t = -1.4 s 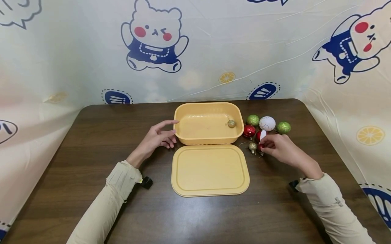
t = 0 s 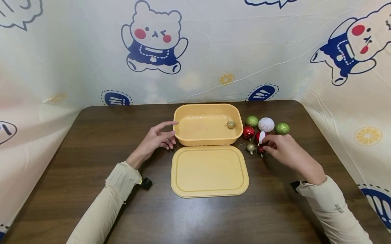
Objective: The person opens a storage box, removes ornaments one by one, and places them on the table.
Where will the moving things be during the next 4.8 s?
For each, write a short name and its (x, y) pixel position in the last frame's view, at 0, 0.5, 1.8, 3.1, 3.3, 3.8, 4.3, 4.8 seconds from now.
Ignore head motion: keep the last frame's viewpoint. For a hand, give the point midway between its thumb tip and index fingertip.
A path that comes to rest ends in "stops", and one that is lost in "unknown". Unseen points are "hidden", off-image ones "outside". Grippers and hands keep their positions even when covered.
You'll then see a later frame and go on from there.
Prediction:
right hand: (257, 147) (257, 137) (224, 124) (224, 130) (223, 130) (219, 121) (220, 115) (219, 118)

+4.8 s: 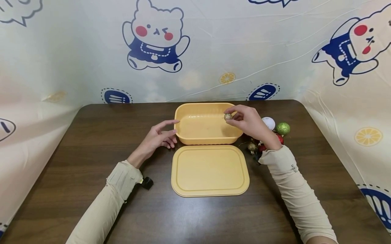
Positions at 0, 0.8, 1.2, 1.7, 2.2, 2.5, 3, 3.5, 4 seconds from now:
small gold glitter ornament: (228, 117) (238, 116) (245, 119) (257, 127) (267, 136) (274, 143) (275, 148) (273, 151) hidden
right hand: (220, 117) (232, 116) (239, 119) (252, 127) (262, 135) (271, 142) (269, 148) (268, 150) unknown

